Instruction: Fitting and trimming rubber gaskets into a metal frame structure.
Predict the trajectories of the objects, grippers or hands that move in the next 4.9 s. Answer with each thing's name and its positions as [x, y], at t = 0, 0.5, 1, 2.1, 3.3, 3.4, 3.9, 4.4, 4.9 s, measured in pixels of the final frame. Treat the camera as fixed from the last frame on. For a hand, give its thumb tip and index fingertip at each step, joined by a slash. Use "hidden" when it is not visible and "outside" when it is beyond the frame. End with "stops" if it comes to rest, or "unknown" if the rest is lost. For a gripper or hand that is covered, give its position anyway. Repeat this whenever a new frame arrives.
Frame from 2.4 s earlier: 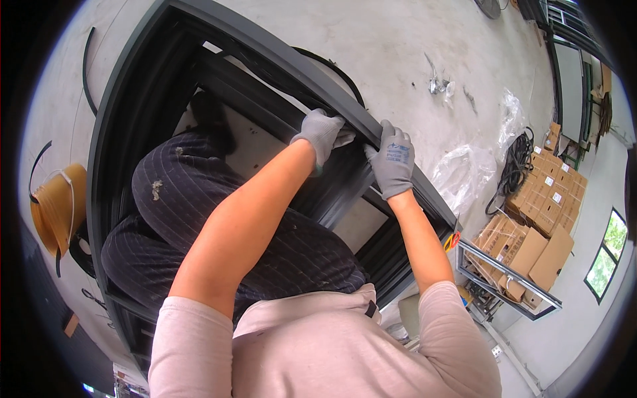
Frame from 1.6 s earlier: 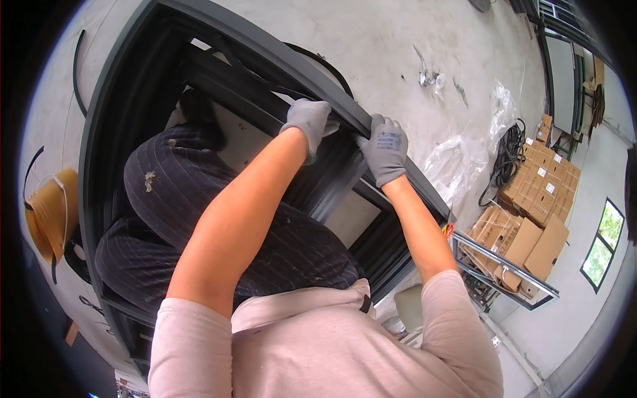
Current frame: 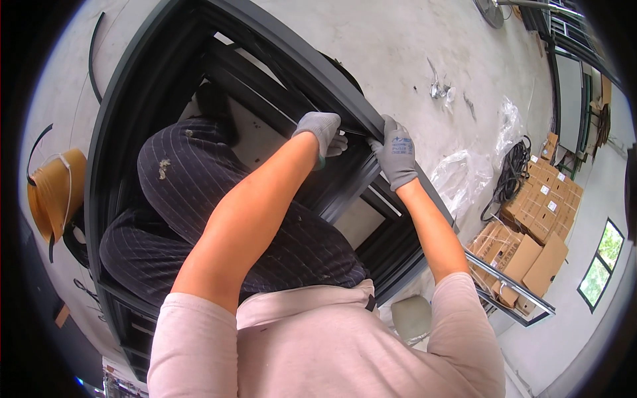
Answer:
black rubber gasket strip: [299, 95] [297, 86] [297, 84] [302, 83] [295, 72] [297, 71] [271, 55] hidden hidden
left hand: [336, 121]/[343, 133] [342, 114]/[347, 125] [288, 71]/[286, 78] [298, 67]/[296, 66] [290, 55]/[292, 59] [289, 54]/[290, 57] [251, 48]/[256, 42] [180, 40]/[182, 24] [98, 281]/[92, 269]
right hand: [372, 141]/[383, 117] [367, 137]/[385, 116] [342, 113]/[366, 89] [341, 111]/[362, 89] [312, 82]/[334, 66] [310, 81]/[331, 65] [287, 63]/[308, 44] [236, 17]/outside [381, 135]/[395, 111]

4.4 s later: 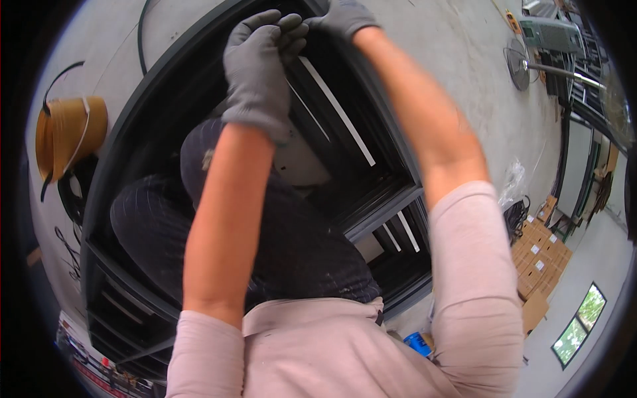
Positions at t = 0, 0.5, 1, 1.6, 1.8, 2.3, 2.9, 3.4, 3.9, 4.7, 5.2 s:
left hand: [272, 29]/[276, 13] [92, 244]/[88, 229] [105, 234]/[99, 222] [107, 232]/[101, 222] [111, 227]/[103, 217] [108, 222]/[101, 211] [110, 233]/[103, 224] [107, 229]/[100, 221] [108, 232]/[102, 224] [103, 222]/[97, 213] [100, 222]/[95, 214]
right hand: [311, 26]/[335, 16] [406, 173]/[424, 154] [367, 100]/[389, 93] [374, 106]/[395, 68] [406, 165]/[426, 140] [377, 107]/[372, 110] [376, 118]/[376, 119] [381, 120]/[381, 122] [384, 126]/[385, 128] [370, 204]/[366, 197] [372, 189]/[371, 189]

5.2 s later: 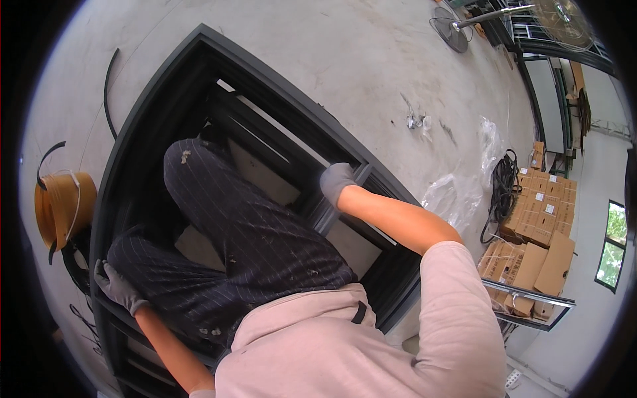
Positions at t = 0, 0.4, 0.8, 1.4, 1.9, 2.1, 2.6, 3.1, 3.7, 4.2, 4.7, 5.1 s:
yellow plastic bucket: [65, 207] [65, 207] [65, 207] [65, 207] [65, 207] [65, 207] [65, 207] [65, 207] [69, 207] [81, 210] stops
long black rubber gasket strip: [45, 159] [45, 159] [45, 159] [45, 159] [45, 159] [45, 159] [45, 159] [45, 159] [45, 159] [106, 145] [81, 139] [113, 172]
left hand: [103, 265]/[98, 260] [103, 266]/[99, 262] [106, 265]/[102, 259] [111, 268]/[106, 262] [126, 273]/[118, 267] [165, 288]/[162, 284] [230, 355]/[228, 357] [232, 311]/[234, 312] [261, 313]/[261, 311] [255, 314]/[257, 315] [198, 320]/[200, 318] [78, 201]/[84, 179]
right hand: [334, 189]/[333, 189] [321, 207]/[325, 202] [334, 189]/[341, 180] [351, 175]/[352, 173] [303, 156]/[303, 153] [249, 129]/[246, 125] [201, 119]/[197, 116] [94, 198]/[92, 194] [95, 195]/[95, 193] [77, 165]/[80, 145] unknown

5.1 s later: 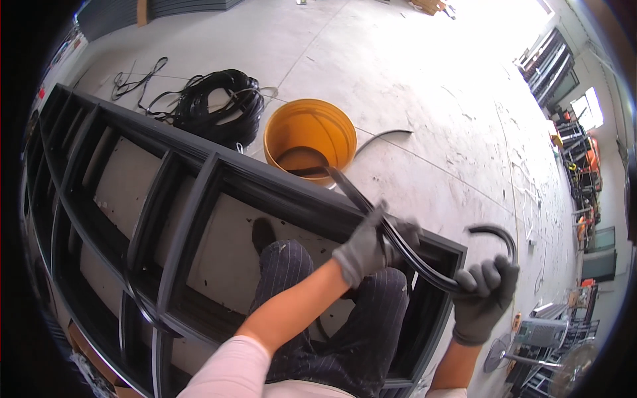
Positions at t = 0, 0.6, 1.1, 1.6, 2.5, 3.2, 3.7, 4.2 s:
long black rubber gasket strip: [408, 254] [359, 235] [342, 235] [350, 239] [361, 225] [355, 225] [351, 216] [352, 217]
left hand: [375, 201]/[399, 216] [230, 164]/[240, 163] [233, 173]/[237, 175] [193, 166]/[197, 166] [190, 152]/[194, 157] [207, 174]/[212, 169] [229, 164]/[233, 167] [193, 152]/[200, 160]
right hand: [520, 266]/[506, 258] [505, 282]/[494, 280] [497, 273]/[484, 276] [464, 268]/[459, 275] [457, 259]/[462, 256] [452, 254]/[454, 251] [466, 263]/[468, 261] [456, 257]/[457, 253]

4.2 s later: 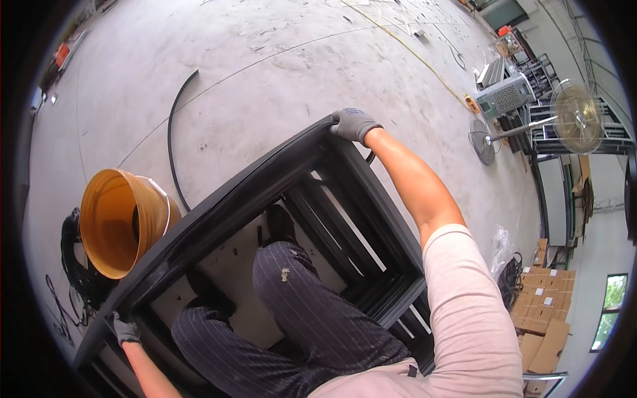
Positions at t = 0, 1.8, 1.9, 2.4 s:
long black rubber gasket strip: [219, 204] [328, 276] [329, 274] [320, 260]
left hand: [115, 311]/[123, 306] [280, 331]/[279, 332] [280, 333]/[280, 333] [277, 325]/[279, 328]
right hand: [333, 130]/[333, 124] [471, 220]/[461, 209] [478, 225]/[470, 217] [467, 326]/[470, 324]

